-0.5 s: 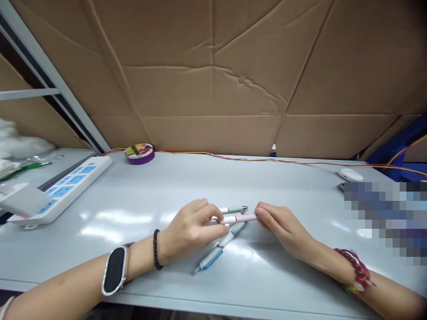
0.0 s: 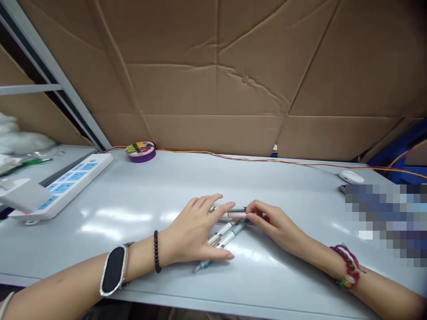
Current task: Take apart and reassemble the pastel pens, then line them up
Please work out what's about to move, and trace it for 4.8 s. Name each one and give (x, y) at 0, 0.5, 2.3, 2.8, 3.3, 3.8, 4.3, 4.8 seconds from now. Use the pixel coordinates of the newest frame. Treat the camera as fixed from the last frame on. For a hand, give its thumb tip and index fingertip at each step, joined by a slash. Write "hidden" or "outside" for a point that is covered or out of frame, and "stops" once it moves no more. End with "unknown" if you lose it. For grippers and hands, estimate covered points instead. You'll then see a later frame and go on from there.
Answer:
pink and white pen: (228, 214) (227, 209) (231, 204) stops
green and white pen: (223, 209) (227, 205) (233, 191) (233, 191) (231, 193) (233, 199) (231, 200) (229, 204)
yellow and white pen: (220, 234) (224, 215) (230, 210) stops
blue and white pen: (223, 243) (224, 220) (230, 217) stops
left hand: (232, 256)/(235, 207) (223, 220)/(229, 192) (207, 188)/(212, 177) (212, 190)/(211, 185) (211, 190)/(216, 191) (215, 198)/(218, 197) (216, 200)/(222, 197) (219, 203)/(216, 210)
right hand: (249, 213)/(251, 222) (250, 217)/(243, 206) unknown

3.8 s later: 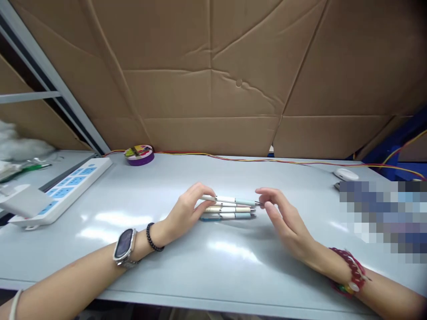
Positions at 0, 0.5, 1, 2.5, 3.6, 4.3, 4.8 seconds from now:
green and white pen: (228, 199) (227, 200) (225, 204) (224, 204) (223, 217) (227, 216) (201, 192)
silver cone pen tip: hidden hidden hidden hidden (249, 219) (255, 202) (256, 198)
left hand: (212, 199)/(215, 198) (213, 201)/(219, 198) (216, 203)/(213, 211) (215, 204)/(214, 212) (221, 231)/(242, 225) (219, 235)/(235, 220) (198, 192)/(211, 195)
right hand: (267, 205)/(256, 196) (259, 203)/(253, 198) (255, 206)/(247, 202) (260, 209)/(253, 210) (253, 223)/(252, 215) (260, 202)/(256, 203) (261, 204)/(253, 197)

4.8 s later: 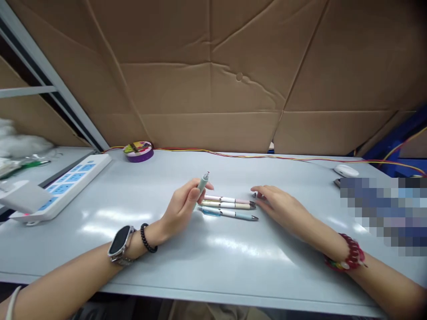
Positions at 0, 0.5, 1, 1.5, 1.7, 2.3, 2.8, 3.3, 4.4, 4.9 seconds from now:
green and white pen: (199, 188) (202, 188) (208, 192) stops
blue and white pen: (228, 213) (227, 212) (218, 228) (223, 216) (224, 216) (221, 217) (220, 213) (220, 213) (220, 215) (217, 214)
left hand: (197, 188)/(210, 191) (208, 185)/(210, 186) (212, 189)/(216, 186) (224, 221)/(228, 217) (222, 218)/(232, 210) (224, 220)/(222, 220) (224, 217)/(222, 217) (222, 214)/(224, 216) (223, 215)/(219, 222) (223, 220)/(223, 215)
right hand: (260, 200)/(253, 193) (251, 218)/(254, 217) (245, 223)/(248, 222) (251, 215)/(258, 225) (252, 214)/(258, 225) (250, 216)/(252, 221) (247, 216)/(252, 222) (247, 216)/(247, 219) (246, 217)/(248, 217) (248, 214)/(245, 214)

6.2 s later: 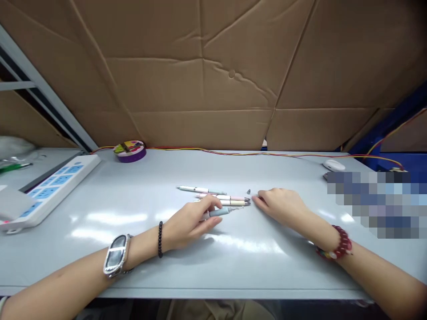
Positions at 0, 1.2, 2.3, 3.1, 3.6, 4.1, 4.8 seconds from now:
yellow and white pen: (223, 203) (223, 203) (223, 203) (220, 207) (223, 220) (217, 217) (213, 218)
blue and white pen: (209, 214) (212, 218) (202, 194) (198, 191) stops
left hand: (218, 218)/(219, 213) (217, 222)/(220, 217) (208, 197)/(216, 195) (209, 199)/(216, 195) (218, 222)/(230, 220) (218, 215)/(221, 222) (222, 222)/(224, 212)
right hand: (256, 196)/(267, 207) (248, 218)/(242, 213) (249, 205)/(247, 207) (245, 209)/(243, 212) (249, 210)/(255, 224) (244, 218)/(244, 218) (246, 212)/(244, 210)

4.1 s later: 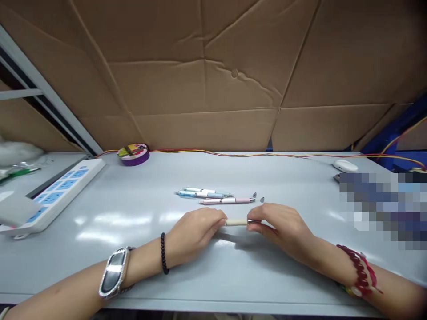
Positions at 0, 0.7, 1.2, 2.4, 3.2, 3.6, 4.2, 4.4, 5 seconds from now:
pink and white pen: (228, 201) (228, 201) (228, 201) (228, 201) (246, 196) (236, 231) (228, 218) (227, 218) (223, 218)
yellow and white pen: (223, 223) (217, 225) (215, 220) (212, 216) (208, 204) (204, 207) stops
silver cone pen tip: (250, 221) (249, 216) (261, 198) (267, 193) stops
left hand: (224, 221)/(227, 228) (228, 228)/(230, 218) (222, 220)/(227, 219) (218, 216)/(218, 216) (214, 206)/(220, 197) (226, 233)/(230, 229) (223, 214)/(224, 227) (226, 223)/(221, 225) (224, 220)/(224, 225)
right hand: (251, 224)/(251, 224) (254, 218)/(251, 216) (267, 200)/(264, 202) (272, 195)/(265, 189) (275, 185)/(275, 199) (266, 216)/(276, 235) (257, 215)/(251, 213) (257, 214)/(250, 212) (259, 217)/(250, 214)

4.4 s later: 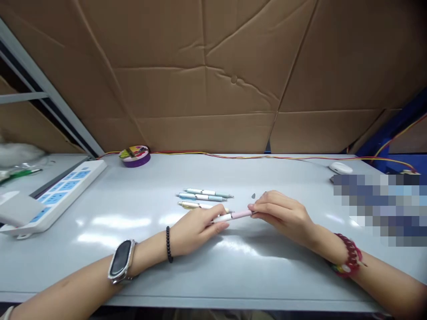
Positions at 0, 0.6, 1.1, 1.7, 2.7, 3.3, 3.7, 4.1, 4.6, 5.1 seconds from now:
pink and white pen: (227, 217) (223, 217) (223, 213) (221, 215) (218, 220) (217, 219) (219, 217) (217, 218) (217, 222) (219, 224)
silver cone pen tip: hidden hidden (251, 210) (254, 212) (252, 216) (249, 216) (254, 206) (249, 202) stops
left hand: (226, 222)/(221, 225) (224, 220)/(224, 224) (221, 214)/(221, 219) (222, 220)/(230, 213) (223, 226)/(241, 217) (221, 227)/(242, 218) (219, 225)/(239, 215) (219, 225)/(239, 214) (219, 228)/(240, 218) (225, 228)/(232, 225)
right hand: (255, 214)/(248, 212) (258, 216)/(249, 213) (261, 213)/(252, 212) (258, 212)/(257, 216) (252, 219)/(251, 218) (253, 218)/(247, 216) (256, 207)/(252, 206) (253, 205)/(248, 203) (252, 221)/(242, 220) (248, 226)/(241, 219)

